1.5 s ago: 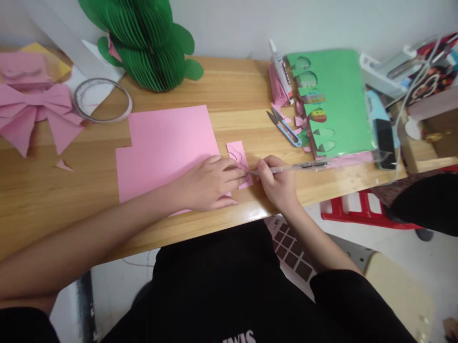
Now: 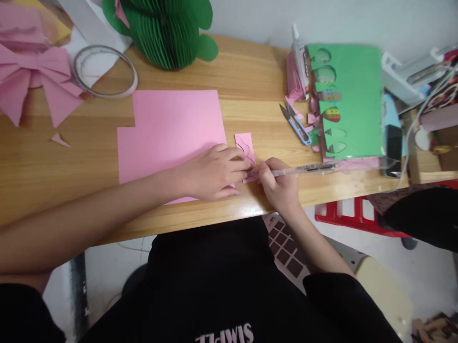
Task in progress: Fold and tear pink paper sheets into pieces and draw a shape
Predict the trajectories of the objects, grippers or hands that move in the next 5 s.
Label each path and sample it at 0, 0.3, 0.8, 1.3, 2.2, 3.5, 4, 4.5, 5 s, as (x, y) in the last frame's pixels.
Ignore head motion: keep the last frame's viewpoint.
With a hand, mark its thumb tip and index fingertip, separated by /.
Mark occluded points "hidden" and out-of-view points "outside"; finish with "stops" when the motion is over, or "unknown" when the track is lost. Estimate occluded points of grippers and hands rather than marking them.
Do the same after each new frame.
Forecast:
clear white gel pen: (295, 171) (292, 173) (290, 178) (294, 178) (299, 166) (296, 166) (294, 207) (270, 233) (279, 239)
small pink paper strip with drawn outline: (246, 155) (246, 153) (246, 152) (246, 152) (246, 155) (248, 154) (249, 156) (252, 164) (252, 164)
wavy pink paper template: (242, 150) (243, 149) (242, 148) (242, 148) (243, 150) (243, 150) (245, 153) (244, 168) (244, 168)
left hand: (239, 191)/(247, 179) (239, 190)/(245, 181) (238, 187)/(245, 180) (237, 187)/(246, 179) (240, 189)/(250, 179) (240, 189)/(252, 175) (242, 187)/(250, 175) (231, 203)/(235, 190) (241, 230)/(246, 204)
right hand: (261, 164)/(263, 180) (253, 168)/(254, 181) (247, 170)/(249, 179) (250, 169)/(251, 180) (262, 163)/(264, 176) (267, 157)/(268, 170) (268, 182)/(259, 176) (260, 204)/(252, 191) (274, 216)/(277, 210)

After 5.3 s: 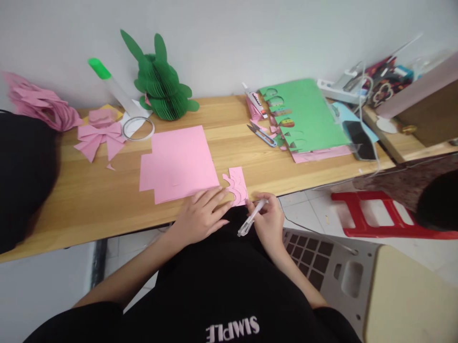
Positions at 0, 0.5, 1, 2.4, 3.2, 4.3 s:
clear white gel pen: (253, 216) (278, 186) (237, 103) (233, 177) (192, 159) (162, 152)
small pink paper strip with drawn outline: (238, 186) (267, 153) (224, 103) (221, 114) stops
wavy pink paper template: (232, 190) (235, 188) (235, 188) (231, 183) (245, 142) (245, 142)
rectangular pink paper sheet: (174, 170) (174, 170) (174, 170) (174, 170) (179, 170) (183, 173)
left hand: (227, 219)/(232, 203) (226, 219)/(235, 200) (218, 197)/(228, 179) (231, 213)/(233, 199) (169, 185)/(152, 166) (162, 178)/(151, 161)
right hand: (247, 201)/(256, 199) (271, 172)/(279, 169) (230, 102)/(240, 99) (220, 171)/(229, 162) (183, 173)/(178, 150) (164, 157)/(156, 143)

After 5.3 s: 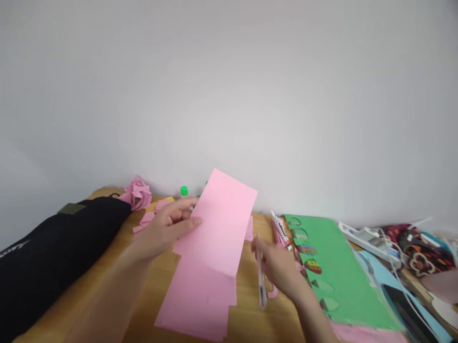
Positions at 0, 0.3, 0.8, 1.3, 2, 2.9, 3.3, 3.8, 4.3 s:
clear white gel pen: (260, 273) (258, 283) stops
rectangular pink paper sheet: (217, 222) (216, 223) (255, 206) (234, 223) (234, 230) (233, 229) (233, 230) (235, 237) (236, 256)
left hand: (204, 218)/(209, 207) (209, 214)/(214, 205) (191, 181)/(206, 181) (227, 229)/(231, 190) (242, 226)/(232, 207) (243, 228)/(231, 203) (243, 229)/(230, 205) (235, 220)/(233, 207) (222, 222)/(222, 223)
right hand: (260, 255)/(251, 255) (260, 249)/(249, 241) (268, 212)/(264, 206) (244, 214)/(246, 206) (250, 221)/(250, 221) (253, 222)/(250, 224) (252, 222)/(250, 224) (252, 223)/(251, 227) (259, 234)/(259, 240)

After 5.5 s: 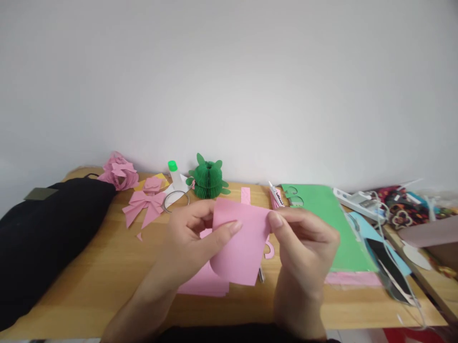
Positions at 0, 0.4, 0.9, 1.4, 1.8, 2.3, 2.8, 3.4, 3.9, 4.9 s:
rectangular pink paper sheet: (240, 241) (248, 228) (249, 230) (257, 223) (259, 222) (256, 228) (246, 214) (242, 242) (238, 244) (249, 240)
left hand: (239, 223)/(240, 220) (233, 212)/(231, 211) (239, 213)/(242, 209) (232, 206)/(230, 209) (232, 207)/(233, 209) (226, 210)/(227, 213) (235, 187)/(234, 196) (240, 208)/(241, 217) (239, 213)/(235, 220) (245, 210)/(244, 212)
right hand: (267, 215)/(267, 220) (279, 204)/(278, 212) (281, 206)/(280, 212) (297, 204)/(289, 210) (300, 205)/(296, 213) (300, 218)/(293, 225) (286, 211)/(284, 218) (258, 215)/(259, 215) (273, 209)/(282, 218) (264, 214)/(276, 222)

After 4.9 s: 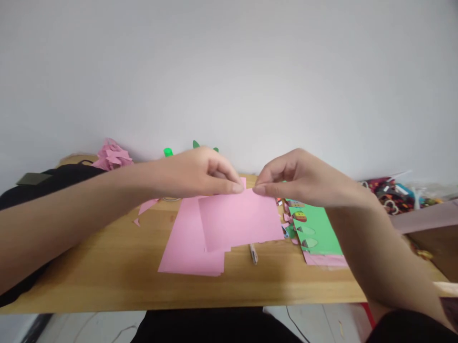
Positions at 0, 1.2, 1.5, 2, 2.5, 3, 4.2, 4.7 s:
rectangular pink paper sheet: (240, 218) (214, 202) (230, 219) (229, 221) (224, 225) (216, 228) (218, 233) (218, 233)
left hand: (237, 190)/(236, 193) (209, 188)/(210, 190) (223, 211)/(224, 195) (235, 234)/(236, 214) (222, 235)/(221, 212) (196, 227)/(204, 219) (198, 224)/(205, 216) (198, 232)/(206, 222)
right hand: (256, 194)/(266, 201) (261, 203)/(245, 211) (240, 214)/(241, 224) (234, 220)/(234, 224) (235, 213)/(236, 219) (224, 216)/(224, 217) (229, 222)/(229, 229) (228, 222)/(232, 234)

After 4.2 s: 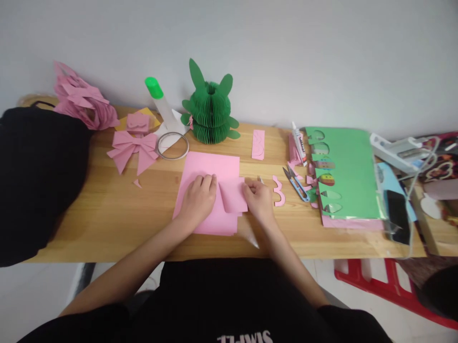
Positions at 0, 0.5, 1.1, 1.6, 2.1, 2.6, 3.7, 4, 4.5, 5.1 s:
rectangular pink paper sheet: (230, 195) (230, 196) (231, 195) (232, 196) (233, 195) (236, 199) (231, 202) (212, 194) (220, 188) (215, 180)
left hand: (207, 187)/(214, 177) (207, 194)/(216, 183) (207, 196)/(218, 185) (209, 197)/(218, 185) (207, 205)/(219, 193) (214, 205)/(219, 198) (191, 185)/(194, 175) (209, 202)/(204, 179) (206, 203)/(207, 175) (216, 182)/(211, 161)
right hand: (243, 184)/(243, 192) (242, 185)/(247, 198) (242, 184)/(246, 196) (241, 194)/(246, 203) (241, 193)/(245, 204) (243, 196)/(250, 209) (240, 206)/(250, 218) (217, 196)/(223, 202) (234, 194)/(232, 188) (223, 186)/(225, 169)

